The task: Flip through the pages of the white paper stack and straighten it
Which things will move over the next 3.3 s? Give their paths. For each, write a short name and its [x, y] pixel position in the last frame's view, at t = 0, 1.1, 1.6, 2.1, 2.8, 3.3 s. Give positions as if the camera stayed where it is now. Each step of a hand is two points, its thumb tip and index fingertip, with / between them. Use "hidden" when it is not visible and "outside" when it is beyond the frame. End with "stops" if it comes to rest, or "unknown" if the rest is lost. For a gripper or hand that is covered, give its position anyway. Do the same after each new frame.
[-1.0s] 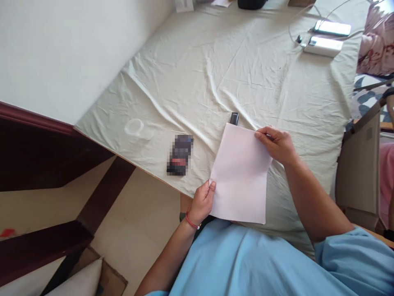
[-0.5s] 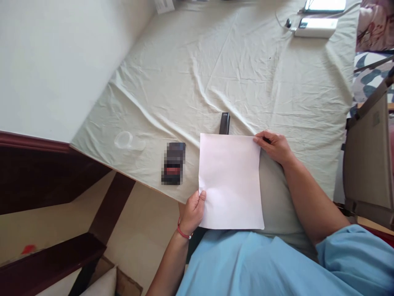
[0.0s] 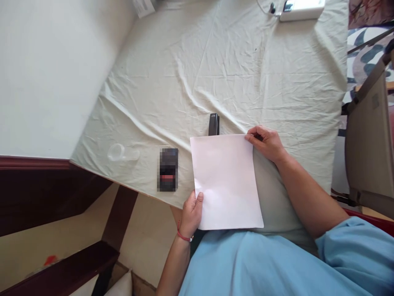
white paper stack: [226, 181] [222, 175] [218, 173] [220, 175] stops
left hand: [201, 192]/[206, 192] [197, 196]/[198, 204] [197, 196]/[198, 203] unknown
right hand: [246, 137]/[247, 139] [247, 136]/[248, 138] [263, 173]/[262, 172] [244, 142]/[242, 145] [246, 137]/[248, 139] [246, 136]/[245, 138]

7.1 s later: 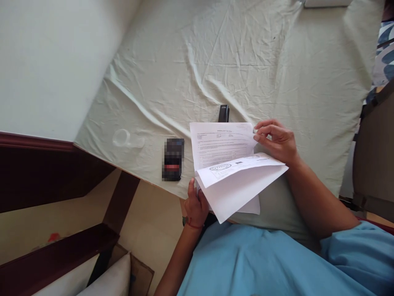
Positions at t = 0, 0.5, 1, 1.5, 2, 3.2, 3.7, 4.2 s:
white paper stack: [229, 169] [230, 179] [231, 182] [233, 178] [233, 178] [232, 174] [230, 181] [231, 175]
right hand: [254, 137]/[256, 139] [296, 199]/[288, 199] [290, 208]/[287, 213] [254, 134]/[252, 127] [253, 135]/[258, 130] [263, 145]/[264, 144] [297, 196]/[289, 201] [270, 154]/[263, 159]

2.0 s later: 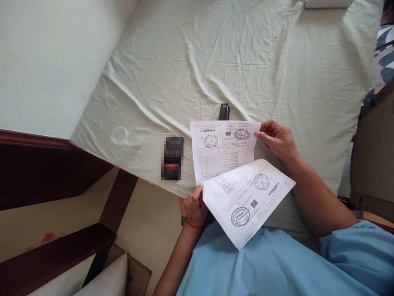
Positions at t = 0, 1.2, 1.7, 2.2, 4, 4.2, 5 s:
white paper stack: [233, 177] [232, 173] [231, 179] [230, 174] [234, 197] [232, 182] [231, 182]
right hand: [254, 134]/[258, 129] [264, 143]/[265, 143] [297, 194]/[290, 199] [271, 152]/[263, 158] [277, 169]/[271, 169] [264, 137]/[253, 139] [257, 145]/[248, 139]

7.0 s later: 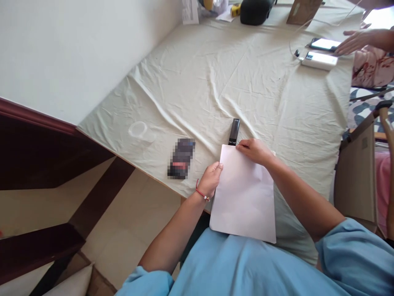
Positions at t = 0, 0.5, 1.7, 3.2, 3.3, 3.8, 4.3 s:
white paper stack: [244, 192] [245, 186] [254, 187] [241, 159] [242, 159] [242, 158] [244, 179]
left hand: [229, 161]/[230, 166] [230, 160]/[224, 169] [226, 171]/[224, 181] [213, 178]/[211, 188] [212, 178]/[211, 187] [212, 177]/[211, 186] [215, 182]/[212, 188]
right hand: [238, 146]/[238, 152] [245, 141]/[242, 146] [279, 160]/[279, 153] [273, 142]/[276, 147] [274, 142]/[274, 148] [274, 145]/[276, 148] [306, 214]/[301, 213]

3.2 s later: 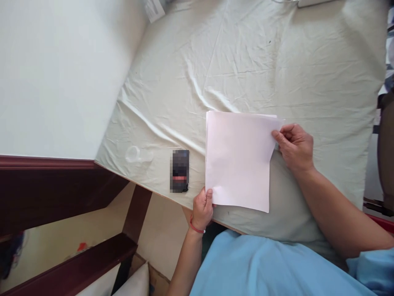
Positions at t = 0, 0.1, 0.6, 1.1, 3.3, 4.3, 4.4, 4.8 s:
white paper stack: [239, 160] [239, 160] [238, 159] [243, 186] [242, 180] [241, 164] stops
right hand: [272, 131]/[278, 135] [272, 131]/[276, 138] [271, 138]/[278, 139] [327, 229]/[318, 231] [304, 209]/[288, 210] [265, 140]/[267, 142] stops

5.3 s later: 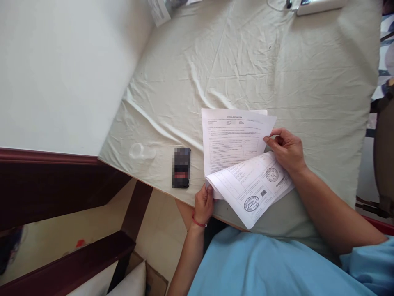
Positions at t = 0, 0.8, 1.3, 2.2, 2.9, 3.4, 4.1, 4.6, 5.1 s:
white paper stack: [241, 163] [238, 164] [235, 175] [240, 166] [242, 166] [243, 164] [245, 181] [243, 170] [245, 177]
right hand: [264, 138]/[268, 138] [283, 155]/[281, 152] [281, 175]/[273, 179] [263, 138]/[266, 139] [265, 136]/[266, 137] [288, 154]/[283, 155] [289, 151]/[263, 130] [283, 142]/[264, 130] [287, 135]/[269, 126]

